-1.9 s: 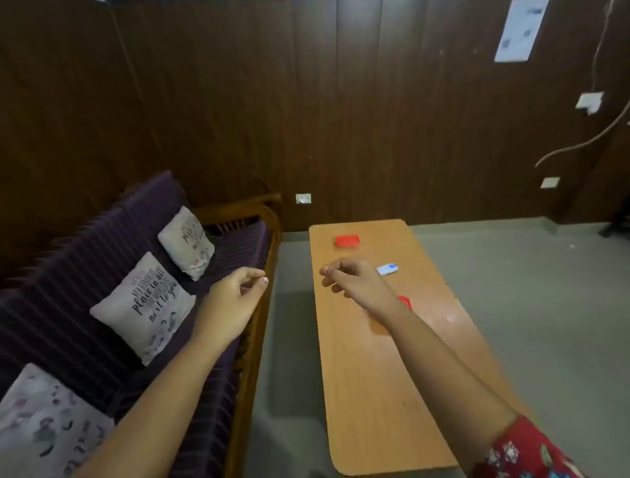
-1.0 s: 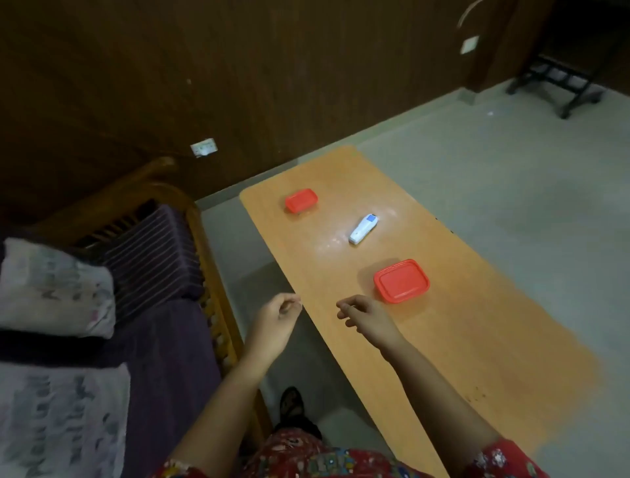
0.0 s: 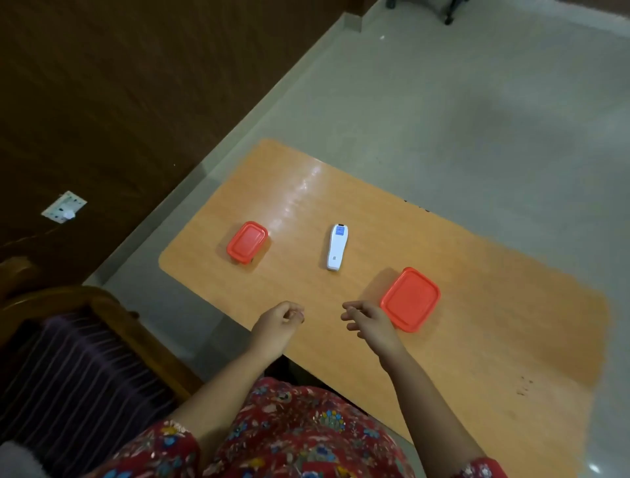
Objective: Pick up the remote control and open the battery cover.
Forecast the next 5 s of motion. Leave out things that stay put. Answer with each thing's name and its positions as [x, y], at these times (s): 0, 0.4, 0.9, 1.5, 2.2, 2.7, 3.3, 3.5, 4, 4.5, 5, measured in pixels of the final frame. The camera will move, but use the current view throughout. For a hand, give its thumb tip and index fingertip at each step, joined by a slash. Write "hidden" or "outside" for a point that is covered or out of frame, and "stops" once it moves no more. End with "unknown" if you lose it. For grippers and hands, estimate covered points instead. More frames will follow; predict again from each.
white remote control: [337, 246] [337, 246] [337, 246] [337, 246] [337, 245] [300, 300] [307, 298] [296, 311] [290, 316] stops
white battery cover: [335, 259] [335, 259] [335, 259] [335, 259] [334, 257] [301, 321] [318, 299] [301, 297] [282, 300] stops
left hand: [301, 310]/[306, 312] [297, 297]/[302, 297] [297, 310]/[303, 304] [274, 307]/[281, 300] [291, 284]/[298, 279] [273, 276]/[285, 274] [286, 292]/[288, 290] [279, 279]/[288, 282] [281, 274]/[292, 290] stops
right hand: [352, 308]/[342, 307] [336, 314]/[329, 310] [325, 315]/[322, 310] [307, 331]/[307, 324] [326, 256]/[345, 255] [292, 319]/[304, 306] [309, 297]/[310, 289] [294, 302]/[294, 295] [284, 311]/[279, 315] [278, 310]/[273, 318] [280, 308]/[276, 312]

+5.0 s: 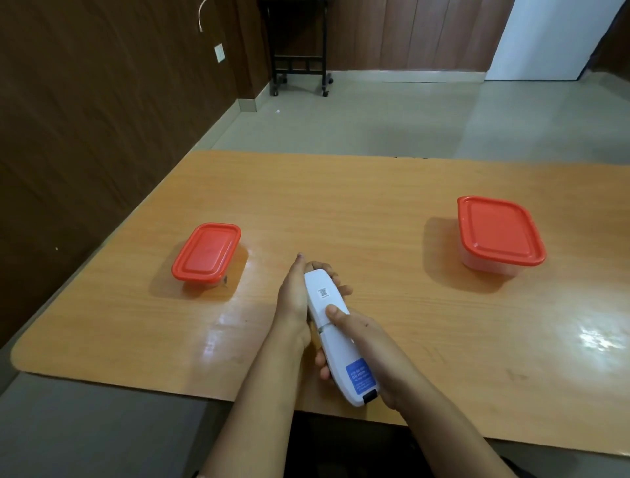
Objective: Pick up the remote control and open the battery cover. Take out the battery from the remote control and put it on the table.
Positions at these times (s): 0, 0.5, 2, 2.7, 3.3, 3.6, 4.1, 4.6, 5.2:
white remote control: [340, 337] [366, 281] [298, 270] [310, 262] [316, 266] [312, 268] [297, 273] [303, 274] [308, 264]
white battery cover: [322, 291] [409, 264] [381, 263] [377, 259] stops
blue battery: hidden hidden [307, 293] [320, 289] [321, 288] [322, 287] [353, 269] [411, 270] [410, 268]
blue battery: hidden hidden [314, 290] [327, 295] [329, 294] [330, 294] [314, 288] stops
left hand: [305, 253]/[332, 275] [343, 288]/[338, 287] [277, 252]/[313, 261] [294, 253]/[324, 257] [308, 265]/[331, 267] [300, 258]/[326, 258] [286, 259]/[308, 264] [293, 259]/[313, 261] [301, 250]/[317, 249]
right hand: [327, 303]/[318, 323] [381, 275]/[381, 263] [372, 269]/[395, 255] [320, 293]/[314, 278] [317, 294]/[312, 284] [314, 289]/[315, 261] [352, 270]/[348, 262] [405, 272]/[405, 262] [324, 302]/[318, 276]

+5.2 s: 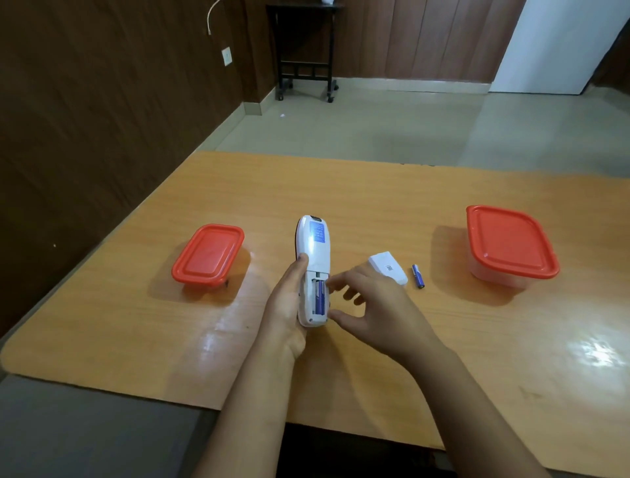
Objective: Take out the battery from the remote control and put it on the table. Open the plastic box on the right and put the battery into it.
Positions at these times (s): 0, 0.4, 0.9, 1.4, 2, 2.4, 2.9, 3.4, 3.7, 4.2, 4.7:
white remote control: [314, 270] [317, 274] [320, 287] [316, 283] [316, 275] [325, 277] [335, 272] [339, 274] stops
blue battery: [322, 297] [319, 302] [318, 312] [325, 304] [365, 274] [433, 277] [450, 278] stops
large clear plastic box: [502, 277] [502, 277] [502, 277] [502, 277] [502, 277] [502, 277] [502, 277] [502, 277] [502, 277] [502, 282] [496, 343]
large red lid: [511, 241] [511, 241] [511, 241] [511, 241] [511, 241] [511, 241] [511, 241] [511, 241] [511, 241] [520, 247] [537, 310]
left hand: [306, 255]/[322, 255] [310, 257]/[321, 258] [317, 269]/[328, 274] [306, 264]/[329, 269] [307, 263]/[321, 261] [318, 266]/[328, 262] [323, 264]/[342, 268] [300, 263]/[300, 251] [322, 259]/[329, 250] [391, 269]/[410, 267] [418, 277]/[434, 276]
right hand: [330, 310]/[325, 282] [320, 315]/[319, 285] [312, 328]/[318, 297] [328, 317]/[317, 289] [366, 277]/[368, 282] [435, 272]/[439, 275] [329, 306]/[337, 283] [338, 296]/[353, 290] [402, 274]/[408, 265] [526, 289]/[522, 274] [503, 344]/[499, 324]

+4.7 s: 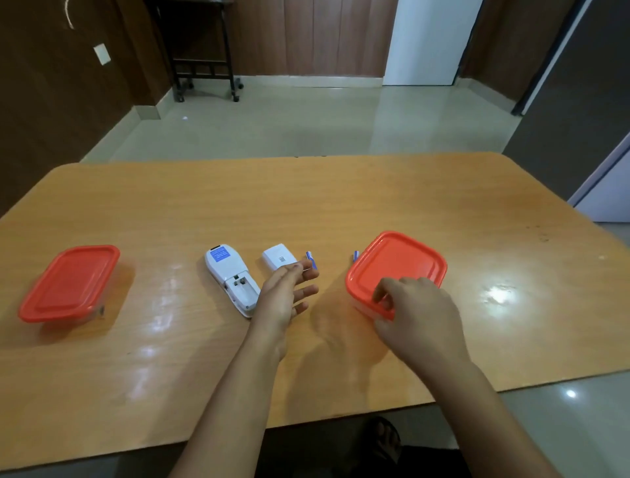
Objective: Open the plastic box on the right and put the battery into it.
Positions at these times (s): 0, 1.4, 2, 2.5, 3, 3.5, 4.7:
blue battery: [312, 262] [312, 262] [312, 262] [312, 262] [312, 262] [312, 262] [375, 297]
blue battery: [355, 256] [355, 256] [355, 256] [355, 256] [355, 256] [352, 257] [361, 321]
large clear plastic box: [372, 309] [374, 342] [374, 310] [380, 304] [379, 312] stops
large red lid: [397, 273] [387, 306] [398, 265] [470, 272] [454, 269] stops
left hand: [299, 264]/[315, 260] [384, 363]/[331, 273] [385, 367]/[346, 287] [382, 367]/[338, 279] [324, 325]/[331, 282] [282, 273]/[288, 261] [335, 300]/[338, 287]
right hand: [377, 309]/[374, 292] [370, 363]/[363, 296] [416, 291]/[399, 259] [512, 272]/[497, 264] [456, 276]/[483, 266] [354, 254]/[359, 249] [374, 304]/[380, 308]

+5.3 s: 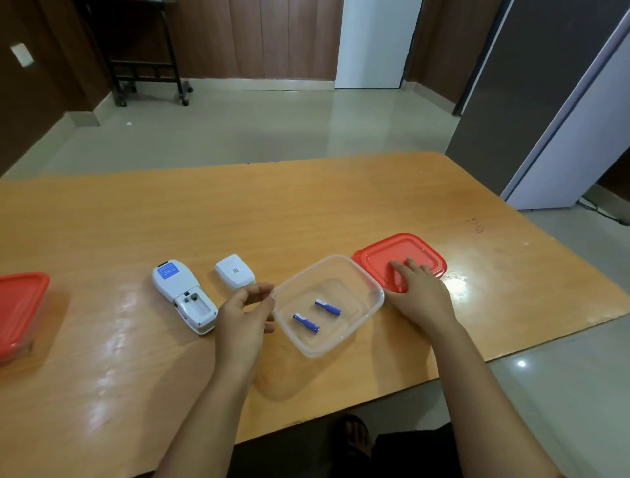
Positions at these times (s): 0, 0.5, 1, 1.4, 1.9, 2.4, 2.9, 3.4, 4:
large clear plastic box: [328, 305] [318, 308] [309, 332] [313, 339] [317, 343] [309, 349] [309, 345] [338, 317] [427, 183]
large red lid: [400, 261] [378, 224] [319, 283] [317, 302] [315, 309] [306, 310] [305, 310] [336, 282] [430, 162]
left hand: [272, 293]/[274, 283] [262, 295]/[264, 283] [248, 283]/[264, 284] [264, 290]/[262, 281] [263, 295]/[263, 281] [250, 284]/[262, 303] [255, 279]/[268, 292] [300, 316]/[291, 295] [417, 172]/[409, 169]
right hand: [377, 285]/[392, 259] [421, 228]/[416, 218] [374, 263]/[361, 257] [361, 277]/[359, 274] [350, 268]/[343, 274] [349, 275]/[331, 259] [348, 276]/[332, 261] [386, 294]/[384, 276] [458, 169]/[464, 164]

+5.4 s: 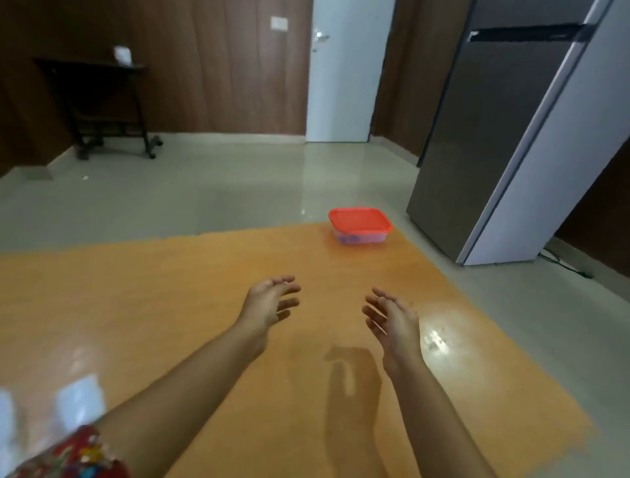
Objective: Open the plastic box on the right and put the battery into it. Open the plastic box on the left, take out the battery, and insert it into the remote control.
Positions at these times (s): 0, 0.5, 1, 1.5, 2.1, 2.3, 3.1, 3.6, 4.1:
left hand: [287, 283]/[295, 280] outside outside outside outside outside outside outside outside
right hand: [381, 302]/[371, 292] outside outside outside outside outside outside outside outside

